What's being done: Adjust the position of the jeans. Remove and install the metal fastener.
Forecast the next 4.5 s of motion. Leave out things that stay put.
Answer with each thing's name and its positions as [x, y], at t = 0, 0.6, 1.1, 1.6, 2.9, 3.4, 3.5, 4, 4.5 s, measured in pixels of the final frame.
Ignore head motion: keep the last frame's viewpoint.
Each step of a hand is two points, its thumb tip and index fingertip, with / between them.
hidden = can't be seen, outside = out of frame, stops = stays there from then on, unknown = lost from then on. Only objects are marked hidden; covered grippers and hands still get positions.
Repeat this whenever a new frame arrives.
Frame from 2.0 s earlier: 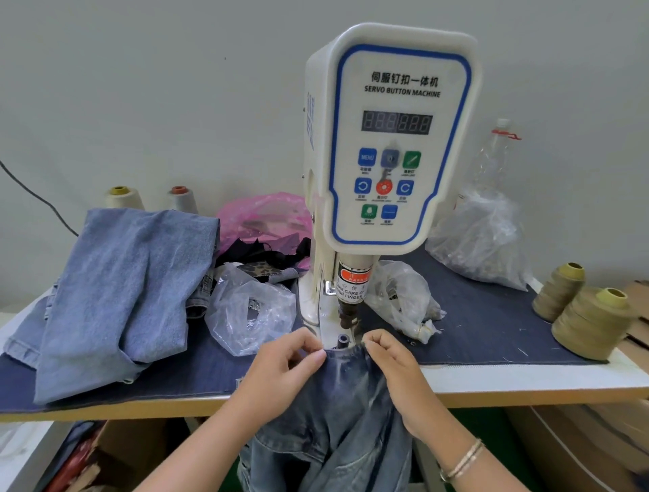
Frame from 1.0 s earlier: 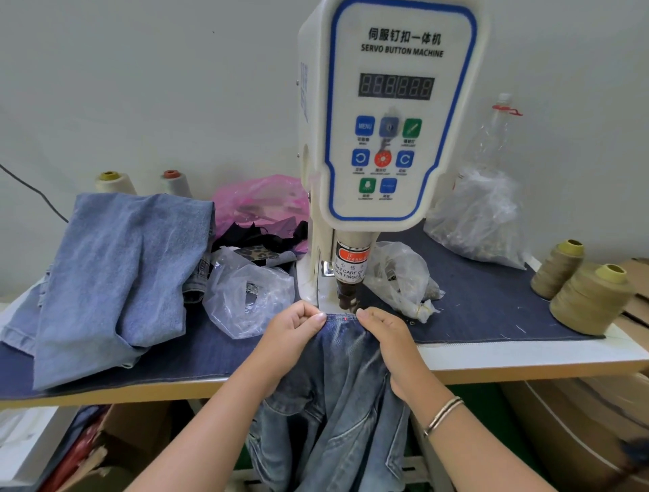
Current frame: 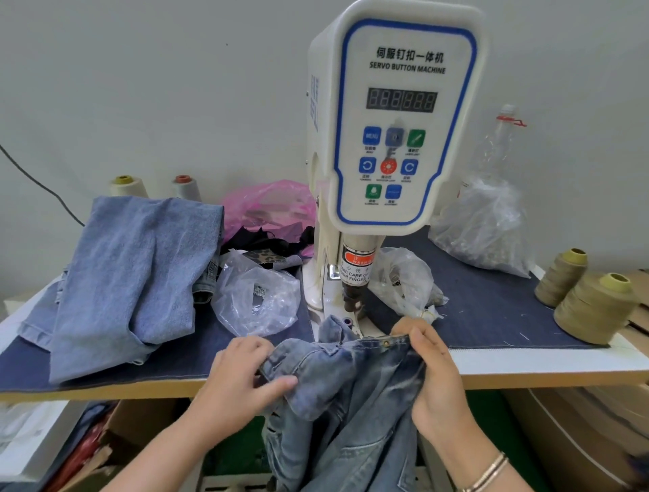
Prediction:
faded blue jeans: [343, 411] [325, 397] [331, 404] [333, 408] [330, 423] [321, 431] [321, 426] [307, 430] [308, 433]
left hand: [300, 381]/[284, 362] [296, 320]/[285, 330] [309, 339]/[293, 341] [310, 347]/[293, 347] [311, 352]/[293, 351] [313, 352]/[289, 362] [318, 350]/[288, 360] [307, 355]/[287, 364] [307, 354]/[287, 361]
right hand: [407, 336]/[399, 336] [401, 284]/[398, 288] [407, 287]/[404, 290] [435, 331]/[425, 317] [352, 310]/[346, 313] [270, 296]/[252, 298] [273, 290]/[264, 291] [268, 286]/[264, 277] [271, 287]/[264, 280]

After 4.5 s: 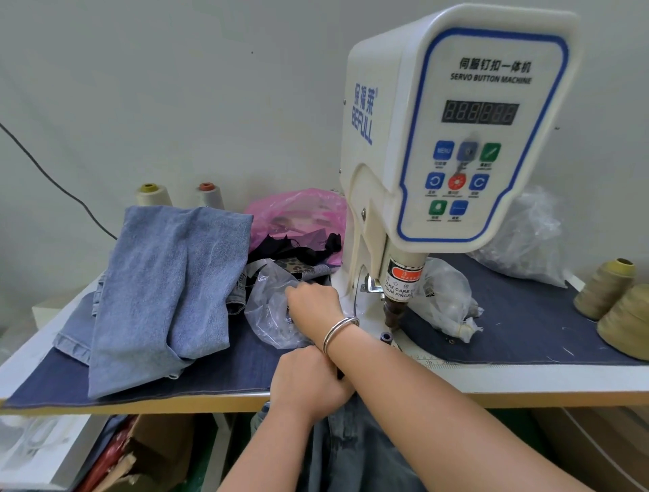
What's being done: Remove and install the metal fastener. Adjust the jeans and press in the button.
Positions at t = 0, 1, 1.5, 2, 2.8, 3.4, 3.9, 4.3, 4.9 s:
faded blue jeans: [350, 454] [372, 439] [366, 442] [417, 428] [415, 433] [410, 437] [431, 448] [414, 445] [393, 445]
left hand: [344, 369]/[324, 377] [350, 367]/[325, 368] [348, 368]/[331, 367] [356, 402]/[354, 376] [391, 351]/[373, 345] [375, 353]/[368, 369] [417, 421]/[404, 376] [404, 368]/[419, 354] [374, 361]/[370, 368]
right hand: [300, 298]/[292, 290] [388, 330]/[388, 328] [390, 342]/[383, 333] [452, 345]/[437, 338] [412, 352]/[406, 329] [411, 325]/[393, 319] [415, 328]/[399, 312] [416, 379]/[419, 390] [399, 402]/[393, 420]

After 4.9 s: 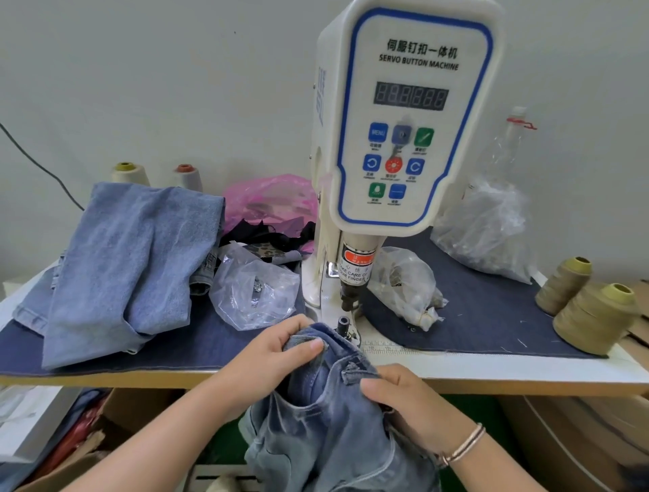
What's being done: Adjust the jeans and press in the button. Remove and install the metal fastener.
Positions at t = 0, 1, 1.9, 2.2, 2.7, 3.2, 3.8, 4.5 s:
faded blue jeans: [335, 421] [332, 393] [327, 396] [327, 398] [331, 423] [325, 421] [326, 420] [323, 433]
metal rivet cap: hidden hidden hidden [346, 320] [333, 371] [329, 373] [329, 373] hidden
left hand: [323, 342]/[322, 348] [306, 334]/[321, 319] [301, 337]/[313, 311] [302, 337]/[313, 313] [318, 334]/[296, 354] [313, 335]/[290, 353] stops
right hand: [344, 381]/[340, 399] [359, 309]/[349, 303] [362, 319]/[368, 317] [359, 318]/[368, 317] [364, 325]/[357, 344] [394, 283]/[394, 283] [397, 270]/[397, 282] [346, 302]/[341, 315]

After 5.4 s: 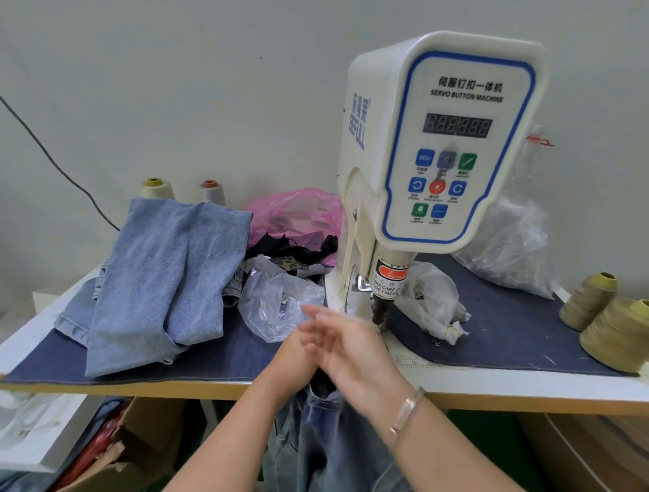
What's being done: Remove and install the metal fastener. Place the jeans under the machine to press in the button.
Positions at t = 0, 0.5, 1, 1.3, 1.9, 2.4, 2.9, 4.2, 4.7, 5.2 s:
faded blue jeans: [330, 444] [325, 431] [324, 432] [321, 432] [326, 432] [325, 429] [326, 430] [347, 430] [362, 421] [391, 404]
left hand: [327, 339]/[331, 348] [323, 337]/[334, 332] [326, 339]/[333, 343] [328, 345]/[333, 350] [331, 354]/[341, 362] [336, 357]/[338, 363] [334, 358]/[337, 362] [348, 338]/[333, 361] [377, 321]/[364, 351] [369, 402]/[384, 369]
right hand: [309, 324]/[297, 314] [291, 294]/[285, 291] [296, 297]/[290, 291] [301, 294]/[291, 289] [302, 292]/[291, 288] [299, 293]/[293, 289] [303, 292]/[293, 294] [372, 333]/[368, 332] [376, 397]/[367, 381] [410, 329]/[386, 335]

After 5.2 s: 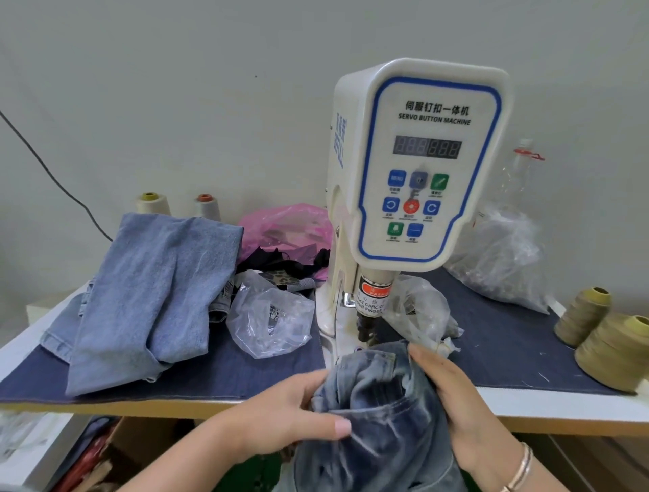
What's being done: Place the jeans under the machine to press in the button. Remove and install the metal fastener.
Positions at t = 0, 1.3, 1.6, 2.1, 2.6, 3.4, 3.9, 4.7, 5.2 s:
faded blue jeans: [373, 426] [357, 421] [355, 428] [354, 434] [354, 431] [325, 448] [322, 438] [321, 442] [329, 447]
metal rivet cap: hidden hidden hidden hidden [355, 366] [277, 415] stops
left hand: [350, 424]/[367, 389] [341, 358]/[351, 333] [341, 354]/[346, 332] [342, 352]/[336, 345] [335, 365]/[336, 348] [291, 365]/[280, 379] stops
right hand: [393, 348]/[370, 353] [389, 321]/[382, 325] [388, 318]/[382, 319] [389, 320]/[384, 322] [388, 328]/[377, 331] [426, 306]/[421, 319] [400, 325]/[407, 306] [414, 303]/[410, 309] [370, 338]/[363, 349]

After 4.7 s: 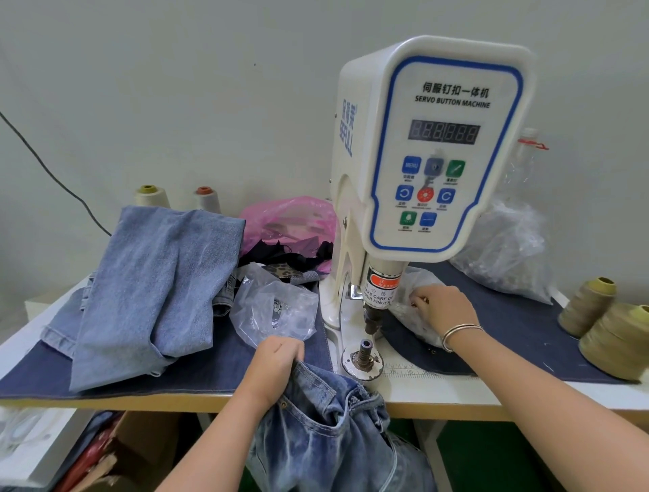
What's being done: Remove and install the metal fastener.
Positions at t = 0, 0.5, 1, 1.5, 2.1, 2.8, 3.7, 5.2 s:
faded blue jeans: [330, 434] [337, 439] [332, 442] [319, 447] [315, 431] [310, 431] [319, 444] [342, 451]
metal rivet cap: [283, 405] [284, 404] [284, 404] [283, 405] [282, 406] [282, 407] [284, 404] [303, 413]
left hand: [296, 353]/[287, 367] [296, 353]/[287, 367] [297, 352]/[287, 366] [299, 346]/[292, 371] [296, 353]/[287, 368] [296, 354]/[287, 368] [299, 352]/[291, 370] [298, 349]/[319, 341]
right hand: [419, 295]/[415, 301] [376, 330]/[370, 341] [373, 328]/[360, 333] [306, 334]/[294, 329] [283, 301]/[283, 301] [281, 298]/[280, 296] [305, 341]/[307, 343] [346, 406]/[359, 420]

